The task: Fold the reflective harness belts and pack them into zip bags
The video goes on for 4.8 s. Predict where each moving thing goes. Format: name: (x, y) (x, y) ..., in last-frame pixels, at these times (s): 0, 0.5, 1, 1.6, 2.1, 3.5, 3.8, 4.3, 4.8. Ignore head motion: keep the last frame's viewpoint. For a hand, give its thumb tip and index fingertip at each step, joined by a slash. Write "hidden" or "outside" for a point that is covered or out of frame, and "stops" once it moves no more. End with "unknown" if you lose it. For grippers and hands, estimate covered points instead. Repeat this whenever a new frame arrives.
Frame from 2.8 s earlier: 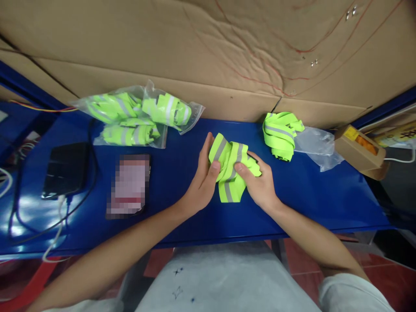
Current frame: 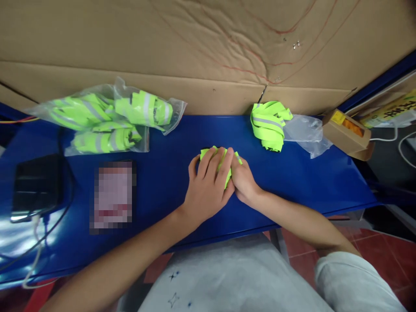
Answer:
neon reflective harness belt: (221, 165) (349, 103) (369, 106) (262, 138) (260, 138) (229, 164) (234, 159) (229, 168) (227, 172)
clear zip bag: (303, 130) (303, 130) (322, 114) (242, 188) (218, 174) (190, 176) (189, 182) (185, 194) (187, 196)
left hand: (230, 179)/(235, 150) (251, 156)/(257, 151) (304, 116)/(305, 119) (233, 220)/(232, 215) (234, 199)/(233, 152) (227, 186)/(209, 148) (219, 171)/(211, 148) (217, 177)/(210, 160) (219, 173)/(215, 154)
right hand: (229, 146)/(222, 158) (387, 96)/(337, 94) (406, 108)/(392, 91) (282, 111)/(272, 131) (277, 114)/(267, 133) (226, 165)/(224, 148) (231, 156)/(231, 139) (228, 168)/(218, 152) (221, 177)/(211, 155)

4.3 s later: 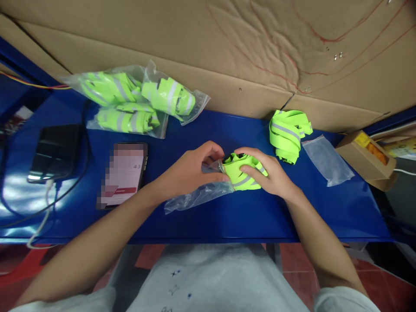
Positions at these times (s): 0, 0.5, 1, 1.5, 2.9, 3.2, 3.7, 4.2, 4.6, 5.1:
neon reflective harness belt: (244, 172) (241, 175) (239, 179) (239, 173) (240, 163) (238, 163) (229, 165) (230, 165) (233, 179) (232, 176)
clear zip bag: (198, 189) (199, 192) (201, 190) (194, 171) (192, 164) (190, 162) (188, 157) (190, 155) (187, 163) (189, 163)
left hand: (230, 178)/(225, 159) (233, 175)/(231, 154) (235, 179)/(235, 149) (228, 193)/(232, 148) (229, 182)/(238, 145) (219, 166)/(232, 148) (220, 177)/(229, 143) (222, 175)/(241, 146) (223, 182)/(240, 157) (228, 186)/(250, 158)
right hand: (242, 171)/(235, 153) (234, 179)/(228, 155) (234, 180)/(228, 156) (235, 162)/(232, 150) (238, 165)/(236, 146) (234, 165)/(238, 145) (233, 163)/(234, 144) (225, 166)/(227, 162) (228, 187)/(231, 176) (232, 178)/(231, 172)

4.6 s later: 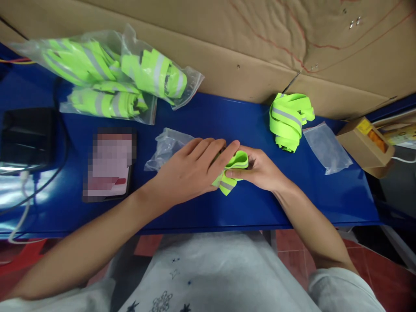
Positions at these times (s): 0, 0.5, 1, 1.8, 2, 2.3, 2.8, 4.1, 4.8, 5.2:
neon reflective harness belt: (230, 169) (230, 166) (223, 166) (201, 161) (189, 160) (190, 167) (218, 212) (214, 192) (216, 181) (217, 183)
clear zip bag: (179, 152) (181, 151) (182, 156) (186, 161) (181, 162) (187, 168) (220, 212) (216, 186) (218, 174) (219, 175)
left hand: (220, 173)/(238, 145) (225, 176)/(249, 145) (226, 178)/(250, 148) (233, 185)/(257, 147) (241, 182)/(263, 146) (245, 182)/(254, 127) (241, 185)/(244, 183) (229, 150)/(228, 154) (211, 135)/(206, 144) (223, 147)/(222, 145)
right hand: (225, 178)/(228, 166) (230, 168)/(228, 161) (225, 166)/(220, 163) (224, 179)/(216, 169) (237, 194)/(210, 175) (231, 182)/(219, 174) (236, 198)/(220, 190) (245, 162)/(243, 163) (250, 158)/(249, 145) (249, 157)/(251, 159)

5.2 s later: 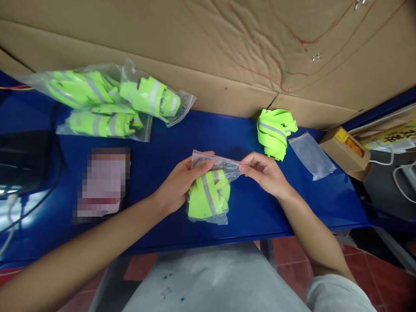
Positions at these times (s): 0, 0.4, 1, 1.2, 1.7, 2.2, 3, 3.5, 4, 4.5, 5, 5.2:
neon reflective harness belt: (209, 194) (210, 196) (212, 200) (213, 202) (217, 207) (221, 214) (221, 210) (223, 213) (224, 216) (216, 197) (222, 165) (190, 135)
clear zip bag: (211, 186) (212, 188) (213, 193) (214, 195) (218, 200) (222, 208) (222, 205) (223, 209) (224, 212) (217, 190) (227, 160) (192, 128)
left hand: (214, 160)/(213, 157) (213, 158)/(218, 160) (215, 162)/(219, 164) (217, 165)/(221, 166) (224, 171)/(229, 171) (231, 179)/(232, 171) (224, 175)/(224, 172) (225, 179)/(227, 178) (227, 183)/(230, 183) (209, 160)/(209, 161) (220, 177)/(206, 142) (190, 147)/(180, 120)
right hand: (239, 167)/(241, 169) (237, 167)/(239, 170) (233, 171)/(238, 173) (233, 172)/(236, 174) (232, 176)/(235, 177) (231, 181)/(236, 183) (232, 179)/(234, 180) (234, 182)/(234, 183) (234, 184)/(234, 184) (237, 173)/(238, 175) (267, 145)/(259, 144) (298, 134)/(291, 130)

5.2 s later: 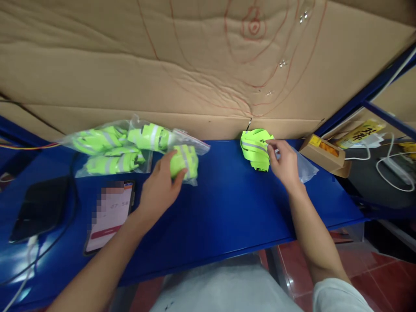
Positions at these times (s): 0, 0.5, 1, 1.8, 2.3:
neon reflective harness belt: (184, 162) (167, 160) (167, 160) hidden hidden
clear zip bag: (185, 156) (169, 157) (169, 157) hidden hidden
neon reflective harness belt: (256, 148) (243, 151) (216, 182) (215, 185) (197, 154)
left hand: (185, 171)/(175, 151) (210, 193)/(214, 176) (203, 195)/(210, 171) (239, 149)/(240, 153) (184, 119)/(183, 118)
right hand: (270, 147)/(266, 144) (242, 170)/(243, 151) (229, 200)/(224, 172) (228, 198)/(232, 158) (240, 183)/(232, 172)

